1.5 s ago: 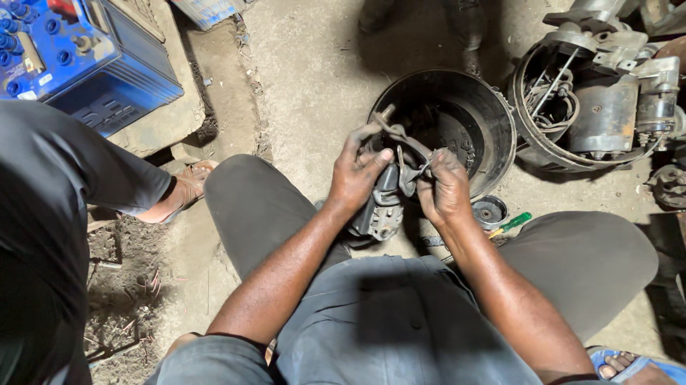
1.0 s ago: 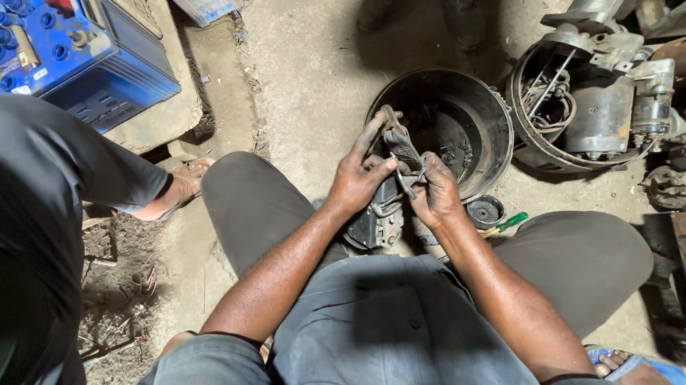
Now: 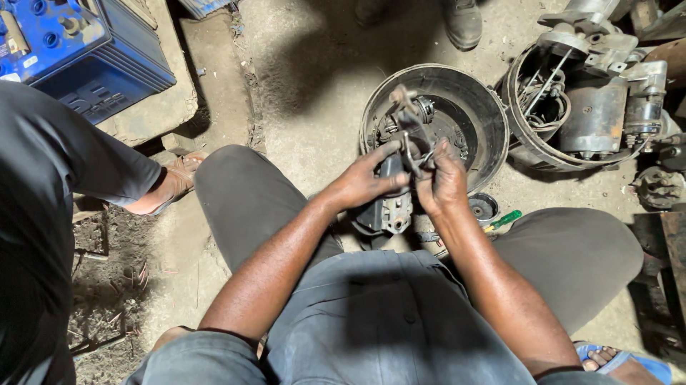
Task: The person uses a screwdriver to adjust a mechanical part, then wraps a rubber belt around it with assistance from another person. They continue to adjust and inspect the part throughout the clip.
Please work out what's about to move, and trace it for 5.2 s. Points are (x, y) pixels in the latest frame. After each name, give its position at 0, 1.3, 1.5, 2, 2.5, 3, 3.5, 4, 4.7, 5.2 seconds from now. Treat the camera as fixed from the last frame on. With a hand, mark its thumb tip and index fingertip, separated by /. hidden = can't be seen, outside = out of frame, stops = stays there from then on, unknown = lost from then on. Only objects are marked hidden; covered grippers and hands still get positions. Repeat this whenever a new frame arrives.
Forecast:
seat belt retractor with grey strap: (394, 182) (393, 175) (388, 149) (391, 142) (378, 131) (377, 126) (362, 126) (364, 135) (382, 154) (377, 155)
left hand: (406, 181)/(397, 141) (385, 99)/(407, 106) (370, 66)/(398, 78) (361, 61)/(372, 55) (328, 51)/(341, 53) (393, 90)/(369, 58) (352, 55)/(339, 40) (365, 68)/(353, 47) (381, 90)/(391, 82) (347, 75)/(335, 53)
right hand: (443, 138)/(424, 133) (457, 128)/(433, 111) (436, 151)/(402, 139) (423, 140)/(379, 148) (437, 182)/(427, 133) (366, 180)/(402, 104) (358, 169)/(372, 104) (357, 178)/(372, 121) (383, 195)/(402, 142) (376, 197)/(399, 137)

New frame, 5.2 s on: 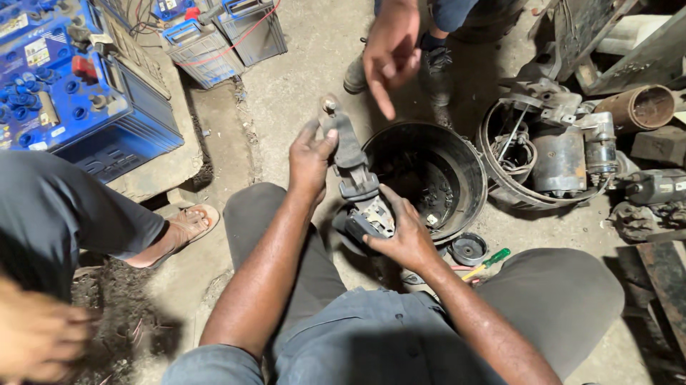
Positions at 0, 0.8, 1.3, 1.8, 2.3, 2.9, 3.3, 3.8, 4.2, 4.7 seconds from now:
seat belt retractor with grey strap: (367, 201) (364, 215) (372, 210) (372, 213) (374, 214) (369, 213) (363, 220) (365, 222) stops
left hand: (337, 135)/(326, 117) (340, 161)/(327, 132) (361, 189)/(347, 123) (362, 180)/(346, 136) (362, 180)/(355, 142) (364, 177)/(342, 129) (346, 161)/(326, 142) (330, 156)/(319, 147) (335, 186)/(321, 150) (342, 192)/(336, 148)
right hand: (368, 240)/(385, 185) (367, 249)/(383, 197) (369, 245)/(387, 195) (369, 248)/(383, 201) (369, 248)/(382, 202) (369, 247)/(380, 205) (366, 256)/(375, 210) stops

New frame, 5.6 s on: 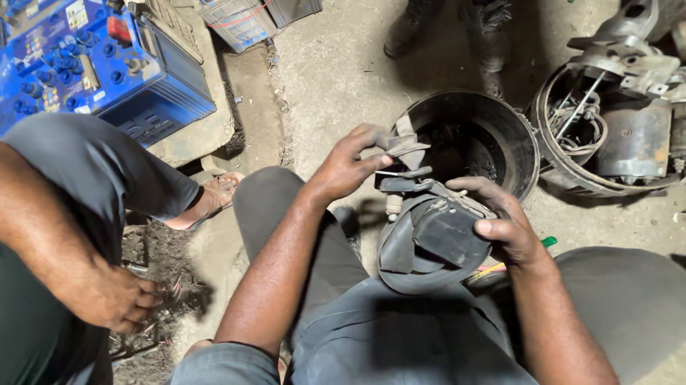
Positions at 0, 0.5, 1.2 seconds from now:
seat belt retractor with grey strap: (431, 219) (438, 218) (470, 231)
left hand: (390, 163)/(387, 151) (391, 143)/(379, 151) (393, 155)/(386, 176)
right hand: (482, 225)/(451, 185) (492, 205)/(454, 185) (516, 189)/(464, 198)

